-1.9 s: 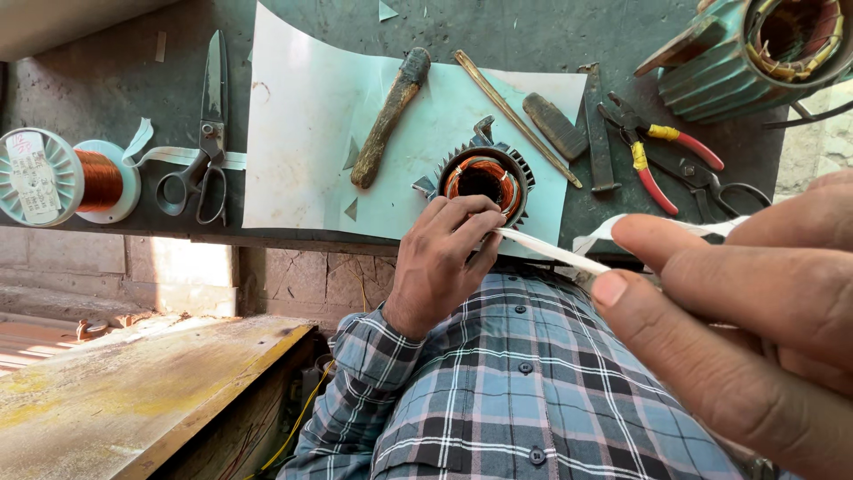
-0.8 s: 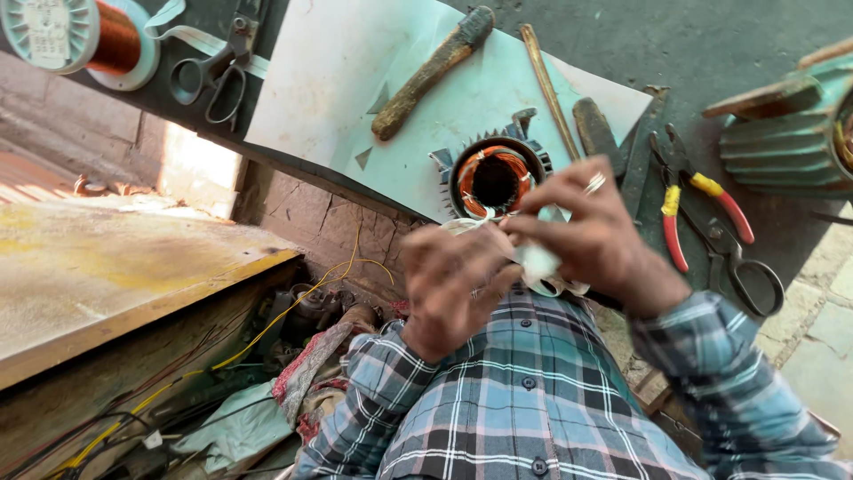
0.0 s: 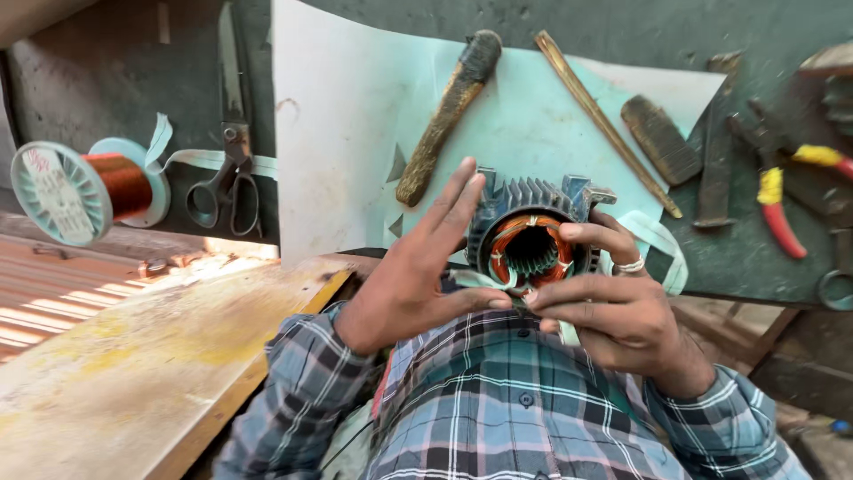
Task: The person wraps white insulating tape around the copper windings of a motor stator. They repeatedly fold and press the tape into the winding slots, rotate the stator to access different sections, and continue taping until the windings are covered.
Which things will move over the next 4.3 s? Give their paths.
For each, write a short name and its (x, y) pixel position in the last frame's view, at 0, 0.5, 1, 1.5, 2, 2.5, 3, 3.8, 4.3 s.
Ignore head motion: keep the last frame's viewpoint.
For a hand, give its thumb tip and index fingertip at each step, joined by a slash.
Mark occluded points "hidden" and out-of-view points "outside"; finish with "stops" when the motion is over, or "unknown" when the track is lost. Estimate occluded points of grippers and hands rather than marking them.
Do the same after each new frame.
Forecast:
blue motor stator with copper windings: (530, 240) (569, 221) (572, 204) (577, 200) (577, 212) (572, 201) (552, 279) (478, 303) (508, 298)
long white insulating tape strip: (653, 240) (669, 233) (660, 220) (670, 218) (672, 225) (670, 225) (683, 289) (531, 324) (659, 446)
left hand: (502, 314)/(482, 178) (525, 296)/(521, 191) (521, 285)/(537, 171) (516, 280)/(537, 174) (523, 289)/(535, 173) (507, 275)/(541, 164) (479, 314)/(505, 228) (505, 324)/(498, 302) (523, 297)/(522, 287)
right hand: (543, 320)/(535, 314) (557, 315)/(551, 307) (558, 306)/(550, 301) (564, 306)/(560, 306) (571, 307)/(570, 302) (562, 312)/(562, 308) (554, 357)/(564, 345) (512, 284)/(512, 279) outside

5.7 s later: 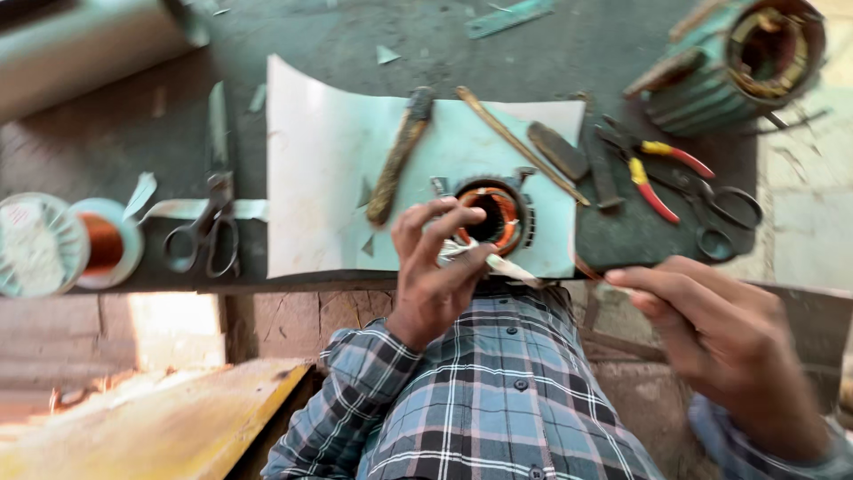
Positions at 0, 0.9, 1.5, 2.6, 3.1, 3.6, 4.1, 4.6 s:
long white insulating tape strip: (513, 271) (500, 259) (501, 255) (540, 242) (501, 260) (491, 263) (504, 256) (504, 254)
left hand: (491, 262)/(492, 249) (485, 249)/(482, 238) (483, 273)/(481, 267) (481, 271)/(485, 266) (480, 267)/(482, 261) (463, 263)/(471, 254) (481, 250)/(492, 236) (486, 243)/(491, 234)
right hand: (632, 293)/(621, 274) (590, 258)/(591, 250) (564, 221)/(567, 219) (549, 271)/(551, 271) (542, 268)/(552, 271) (538, 269)/(551, 275) (542, 257)/(534, 236) (535, 256)/(513, 225)

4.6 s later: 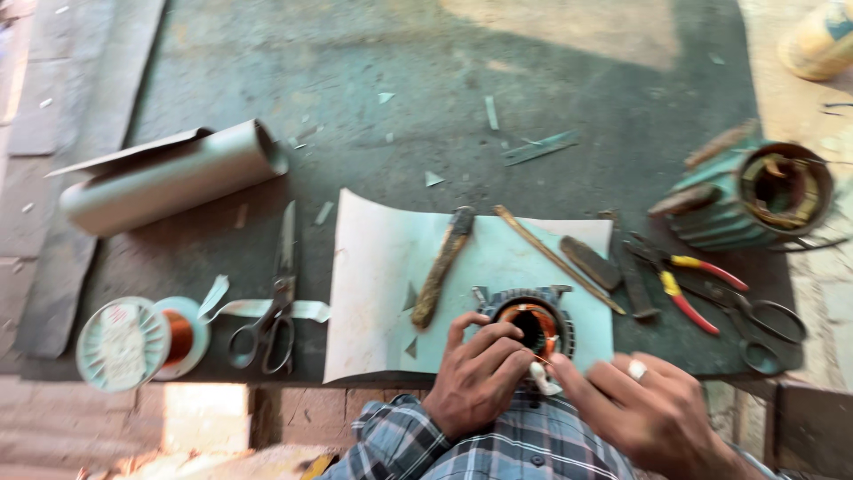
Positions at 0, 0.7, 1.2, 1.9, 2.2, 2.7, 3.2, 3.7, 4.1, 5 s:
blue motor stator with copper windings: (525, 331) (521, 323) (527, 318) (524, 321) (525, 321) (519, 324) (516, 344) (514, 352) (512, 352) (522, 351)
long white insulating tape strip: (544, 380) (538, 365) (531, 374) (530, 381) (528, 379) (530, 371) (533, 385) (535, 396) stops
left hand: (525, 366)/(530, 359) (527, 369)/(528, 357) (530, 380)/(531, 381) (528, 382)/(528, 382) (527, 383)/(527, 382) (522, 367)/(523, 359) (515, 370)/(517, 359) (519, 377)/(519, 364) (517, 376)/(515, 361) (524, 382)/(521, 370)
right hand: (573, 384)/(552, 355) (573, 360)/(579, 339) (560, 354)/(564, 339) (562, 377)/(567, 366) (554, 370)/(558, 359) (550, 361)/(536, 341) (534, 359)/(521, 348) (536, 368)/(511, 352) (537, 363)/(515, 354) (568, 395)/(566, 380)

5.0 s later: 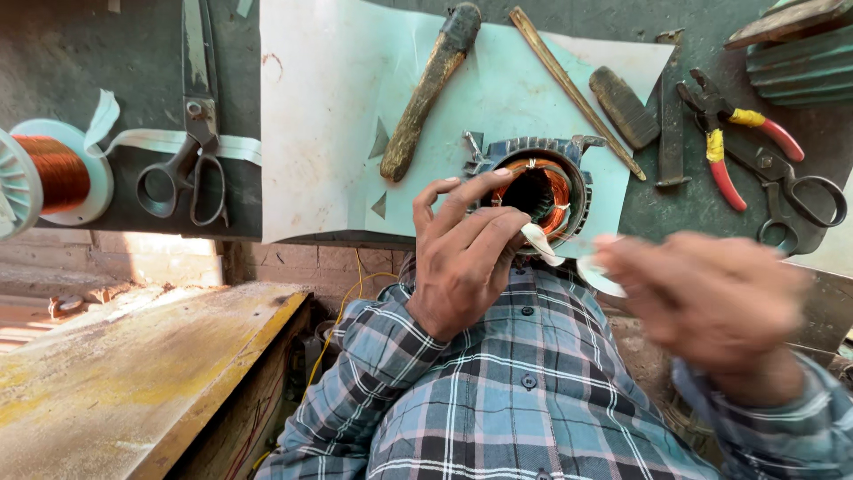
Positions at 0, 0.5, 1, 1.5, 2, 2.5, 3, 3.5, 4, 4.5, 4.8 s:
blue motor stator with copper windings: (530, 193) (528, 178) (533, 175) (529, 176) (531, 176) (526, 180) (517, 185) stops
long white insulating tape strip: (546, 249) (553, 246) (530, 255) (528, 256) (528, 256) (526, 255) (533, 238) stops
left hand: (528, 232)/(526, 217) (533, 255)/(536, 243) (538, 271)/(536, 260) (539, 276)/(534, 260) (536, 277)/(532, 259) (522, 254)/(522, 241) (521, 224)/(522, 214) (517, 228)/(521, 214) (518, 230)/(524, 213) (517, 229)/(520, 212) (516, 228)/(517, 210)
right hand: (589, 249)/(591, 230) (585, 211)/(584, 187) (569, 228)/(562, 196) (567, 231)/(553, 199) (559, 230)/(552, 209) (540, 208)/(524, 200) (539, 216)/(510, 200) (524, 201)/(514, 191) (536, 212)/(521, 198) stops

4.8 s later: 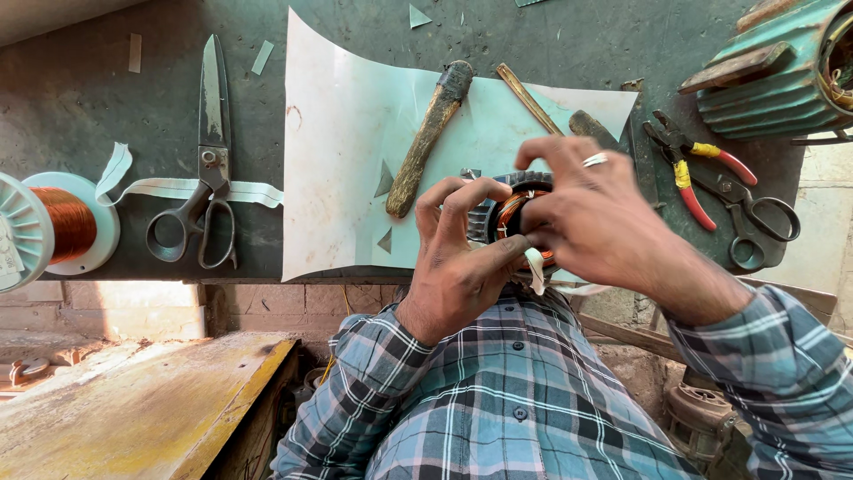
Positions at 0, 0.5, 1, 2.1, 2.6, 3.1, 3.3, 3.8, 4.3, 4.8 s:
blue motor stator with copper windings: (521, 219) (532, 220) (538, 223) (547, 209) (529, 202) (518, 191) (520, 185) (514, 186) stops
long white insulating tape strip: (537, 269) (540, 270) (543, 275) (570, 266) (558, 243) (563, 239) (578, 224) (588, 193) (589, 197) (562, 213)
left hand: (524, 260)/(526, 244) (521, 260)/(526, 240) (527, 257)/(527, 242) (546, 260)/(554, 244) (535, 246)/(540, 226) (527, 233)/(535, 222) (529, 231)/(536, 219) (535, 247)/(524, 250) (533, 245)/(516, 252) (531, 248)/(512, 253)
right hand: (539, 239)/(528, 231) (551, 234)/(556, 226) (562, 228)/(559, 221) (585, 198)/(603, 180) (572, 259)/(564, 223) (644, 242)/(653, 219) (603, 228)/(612, 203) (567, 233)/(571, 208) (560, 241)/(561, 211) (548, 240)/(549, 218)

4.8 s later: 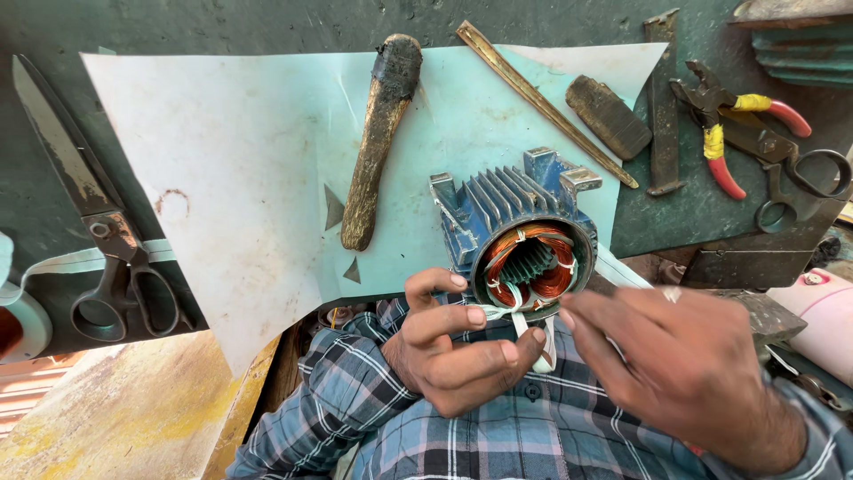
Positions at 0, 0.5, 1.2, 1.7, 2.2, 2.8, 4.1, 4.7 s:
blue motor stator with copper windings: (520, 244) (527, 257) (529, 278) (533, 287) (536, 286) (536, 283) (533, 280) (530, 280)
long white insulating tape strip: (586, 293) (543, 347) (558, 344) (559, 347) (555, 345) (556, 342) (610, 397) (570, 366)
left hand: (549, 335)/(528, 361) (544, 347)/(543, 352) (536, 326)/(542, 320) (537, 331)/(546, 320) (538, 332)/(534, 319) (542, 329)/(537, 317) (540, 320)/(538, 316) (528, 321)/(529, 315)
right hand: (569, 326)/(570, 303) (578, 296)/(560, 283) (561, 310)/(543, 300) (566, 310)/(541, 301) (560, 307)/(576, 303) (558, 315)/(555, 291) (654, 394)/(645, 341) (583, 354)/(592, 284)

